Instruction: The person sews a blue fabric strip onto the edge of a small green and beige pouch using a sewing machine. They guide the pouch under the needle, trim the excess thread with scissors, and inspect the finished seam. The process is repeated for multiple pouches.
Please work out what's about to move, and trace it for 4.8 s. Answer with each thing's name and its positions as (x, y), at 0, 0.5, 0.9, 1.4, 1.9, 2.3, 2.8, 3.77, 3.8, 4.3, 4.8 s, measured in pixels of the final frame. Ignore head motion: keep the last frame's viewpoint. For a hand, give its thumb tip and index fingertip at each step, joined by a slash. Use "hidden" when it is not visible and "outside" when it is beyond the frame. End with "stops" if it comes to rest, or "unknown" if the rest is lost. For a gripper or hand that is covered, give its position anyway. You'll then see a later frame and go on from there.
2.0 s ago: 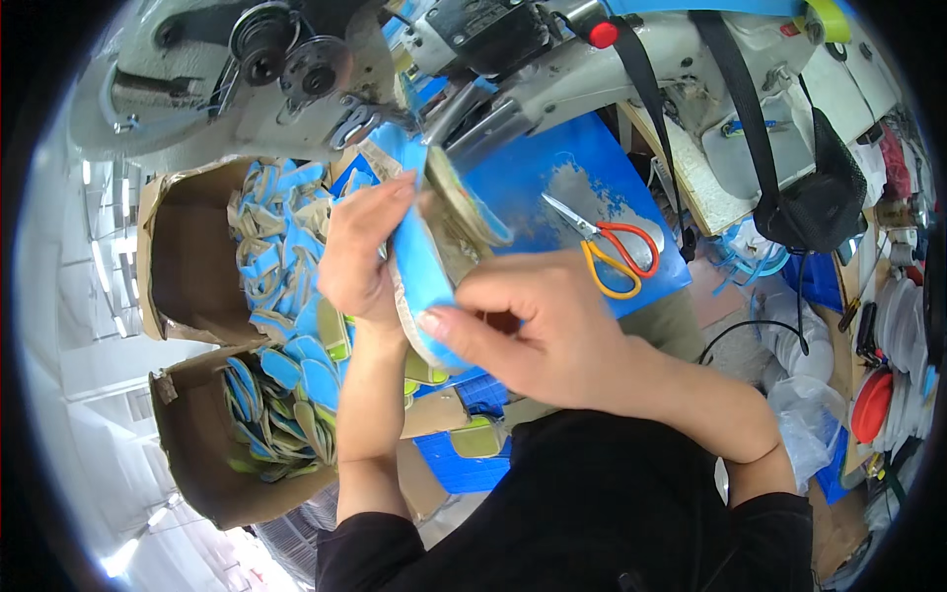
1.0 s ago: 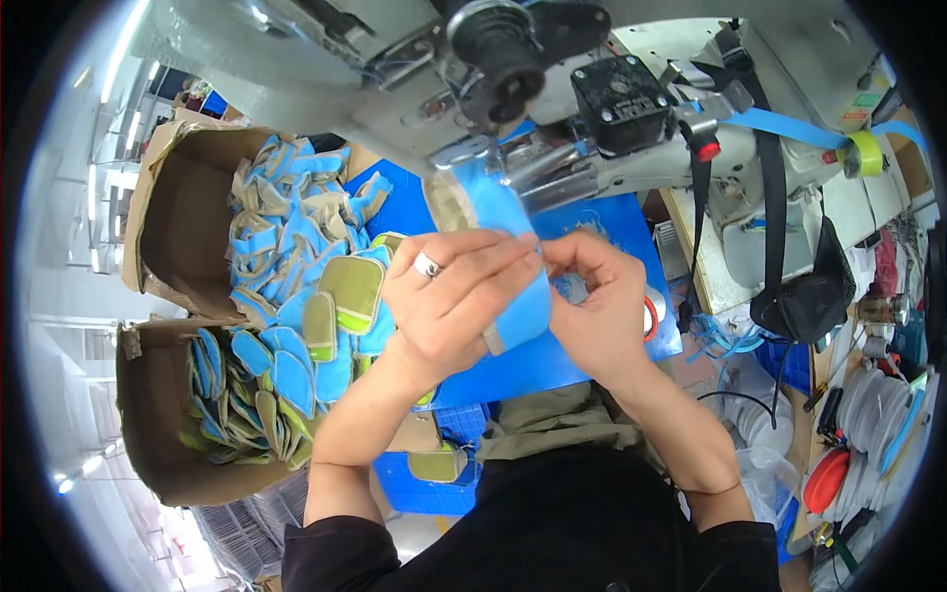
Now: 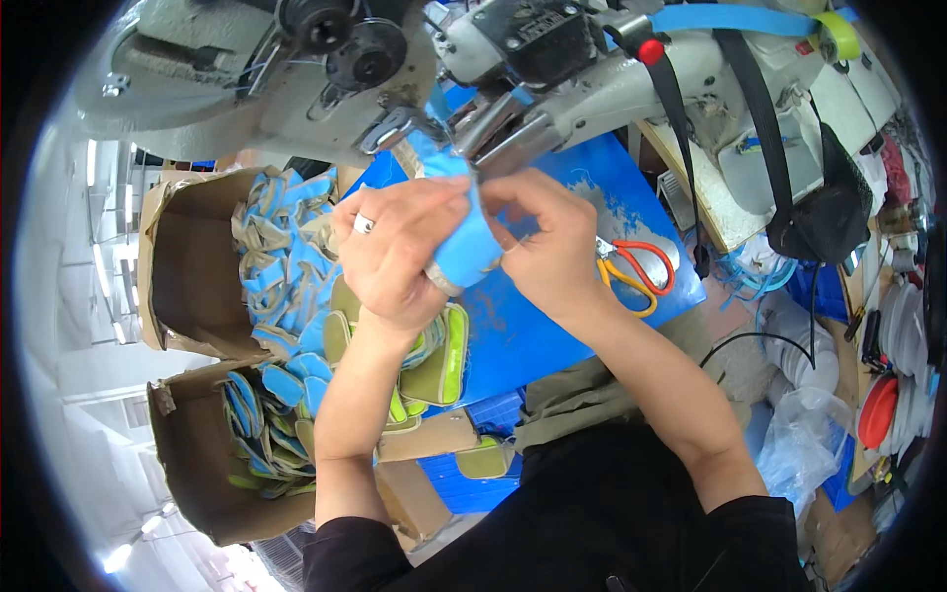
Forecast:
green and beige pouch with blue fabric strip: (456, 222) (458, 221) (443, 228) (476, 230) (466, 236) (457, 259) (469, 259) (420, 219) (418, 218) (417, 223) (467, 226)
left hand: (484, 231)/(460, 211) (464, 219)/(459, 197) (457, 213)/(424, 201) (465, 218)/(465, 201) (474, 238)/(463, 205) (473, 251)/(462, 199) (493, 263)/(484, 205) (412, 196)/(425, 163) (407, 193)/(424, 161) (420, 223)/(422, 162) (481, 236)/(467, 180)
right hand: (471, 218)/(486, 200) (479, 212)/(482, 189) (474, 215)/(482, 190) (500, 217)/(489, 193) (507, 249)/(490, 216) (491, 246)/(482, 218) (494, 238)/(483, 216) (482, 195)/(475, 187) (482, 194)/(475, 187) (478, 197)/(475, 191) (489, 208)/(486, 200)

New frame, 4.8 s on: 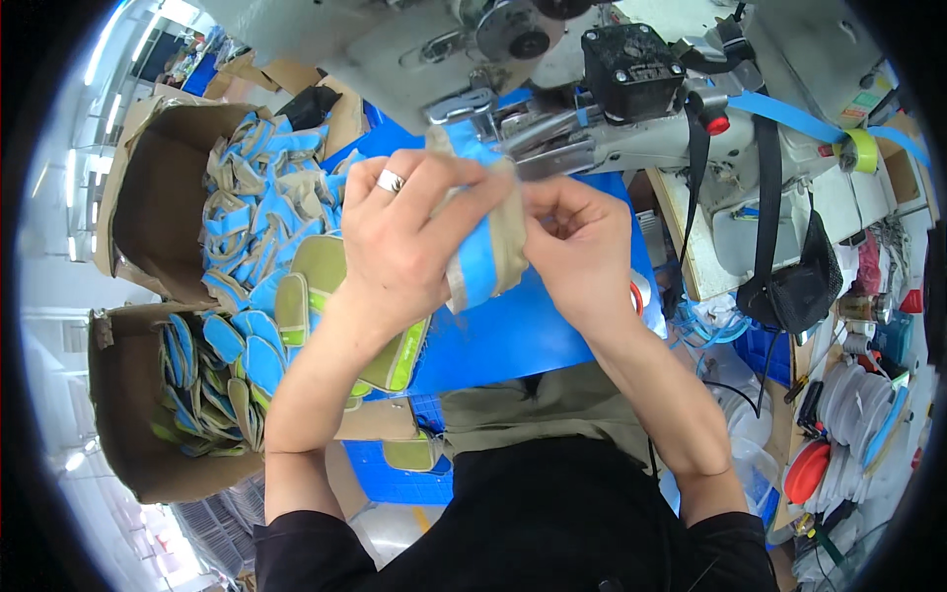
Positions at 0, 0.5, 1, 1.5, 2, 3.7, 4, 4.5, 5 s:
green and beige pouch with blue fabric strip: (481, 219) (473, 208) (459, 213) (471, 210) (476, 226) (497, 235) (491, 233) (464, 225) (479, 240)
left hand: (493, 233)/(501, 176) (423, 185)/(450, 169) (442, 158)/(467, 156) (491, 191)/(477, 163) (497, 176)/(473, 146) (506, 183)/(484, 138) (497, 166)/(475, 131) (454, 210)/(452, 200) (479, 232)/(484, 208)
right hand: (505, 208)/(502, 199) (496, 190)/(498, 174) (480, 208)/(500, 193) (493, 210)/(504, 191) (497, 212)/(503, 186) (530, 245)/(513, 215) (521, 228)/(505, 200) (528, 238)/(508, 210) (526, 258)/(514, 226)

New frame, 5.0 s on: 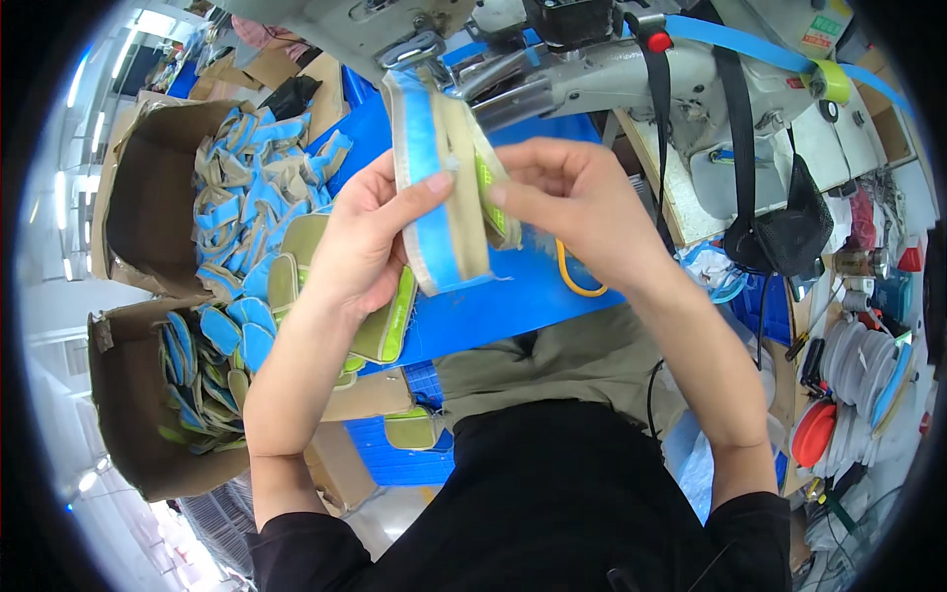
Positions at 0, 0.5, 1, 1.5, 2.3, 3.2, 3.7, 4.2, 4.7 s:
green and beige pouch with blue fabric strip: (448, 185) (455, 174) (454, 165) (450, 156) (443, 153) (443, 145) (438, 134) (428, 131) (438, 143)
left hand: (445, 175)/(453, 156) (474, 154)/(467, 142) (472, 135)/(466, 122) (465, 115)/(457, 101) (440, 141)/(459, 136) (470, 131)/(469, 126) (461, 107)/(462, 101) (435, 127)/(445, 120) (455, 135)/(457, 124)
right hand: (494, 197)/(483, 171) (505, 223)/(492, 192) (505, 210)/(489, 178) (494, 186)/(480, 157) (494, 164)/(478, 151) (492, 182)/(485, 159) (481, 157)/(476, 138) (475, 158)/(480, 132) (477, 165)/(479, 139)

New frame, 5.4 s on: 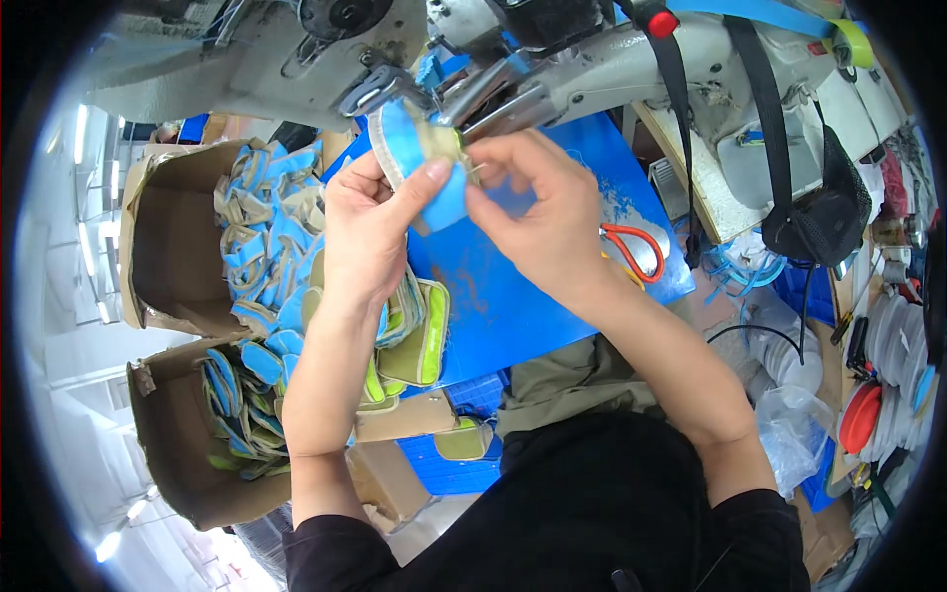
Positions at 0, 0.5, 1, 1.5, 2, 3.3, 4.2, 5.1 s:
green and beige pouch with blue fabric strip: (420, 163) (443, 179) (434, 182) (434, 182) (449, 175) (439, 193) (414, 184) (427, 176)
left hand: (442, 168)/(442, 147) (459, 149)/(454, 128) (407, 158)/(431, 147) (450, 166)/(451, 153) (471, 152)/(472, 143) (404, 161)/(432, 152) (427, 165)/(422, 145) (417, 163)/(417, 143)
right hand: (474, 186)/(478, 160) (479, 181)/(478, 158) (473, 191)/(470, 164) (480, 199)/(471, 163) (494, 190)/(477, 154) (486, 197)/(486, 170) (447, 191)/(461, 175) (476, 188)/(471, 171)

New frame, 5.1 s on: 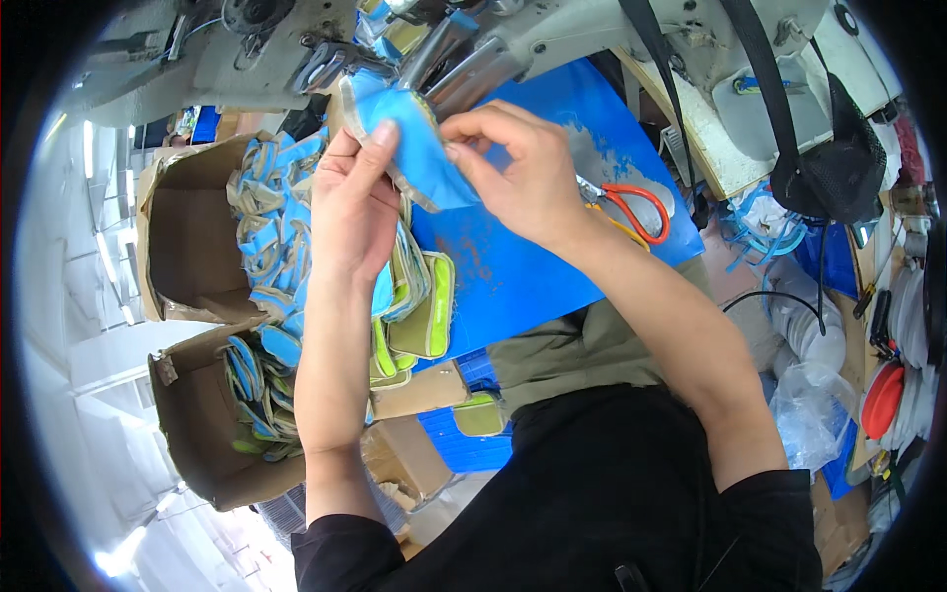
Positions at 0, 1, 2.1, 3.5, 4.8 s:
green and beige pouch with blue fabric strip: (402, 142) (422, 158) (443, 170) (441, 170) (433, 159)
left hand: (390, 130)/(392, 112) (417, 115)/(399, 94) (425, 101)/(398, 85) (445, 123)/(420, 98) (436, 164)/(451, 150)
right hand: (454, 149)/(447, 133) (448, 156)/(450, 133) (455, 149)/(454, 126) (467, 166)/(454, 129) (452, 150)/(444, 117)

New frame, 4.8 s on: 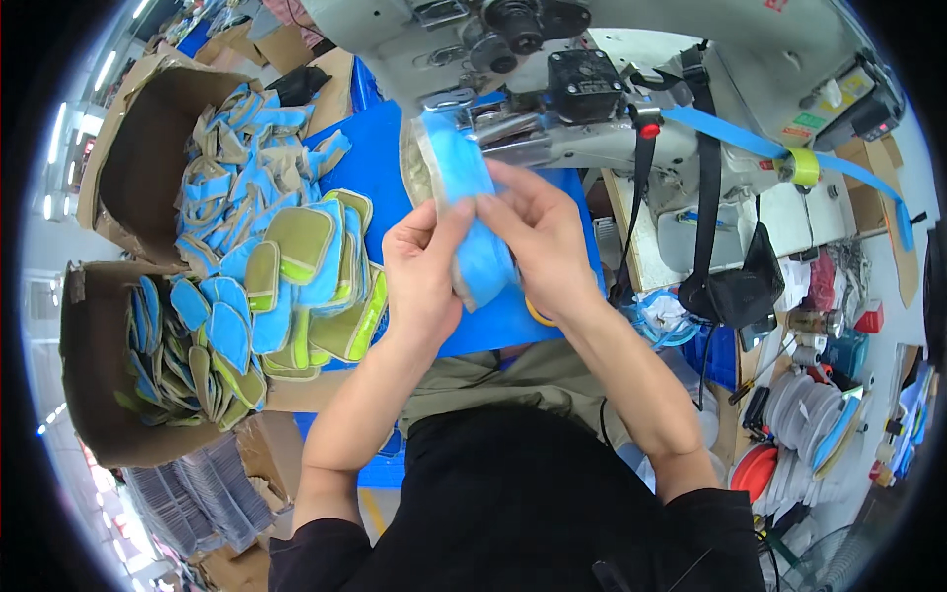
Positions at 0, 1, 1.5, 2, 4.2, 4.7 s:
green and beige pouch with blue fabric strip: (459, 200) (437, 159) (430, 148) (436, 143) (460, 295) (462, 297)
left hand: (464, 206)/(476, 199) (462, 170)/(471, 165) (458, 158)/(468, 163) (447, 134)/(461, 138) (451, 356)/(448, 339) (463, 346)/(465, 321)
right hand: (480, 201)/(474, 169) (483, 180)/(485, 165) unknown

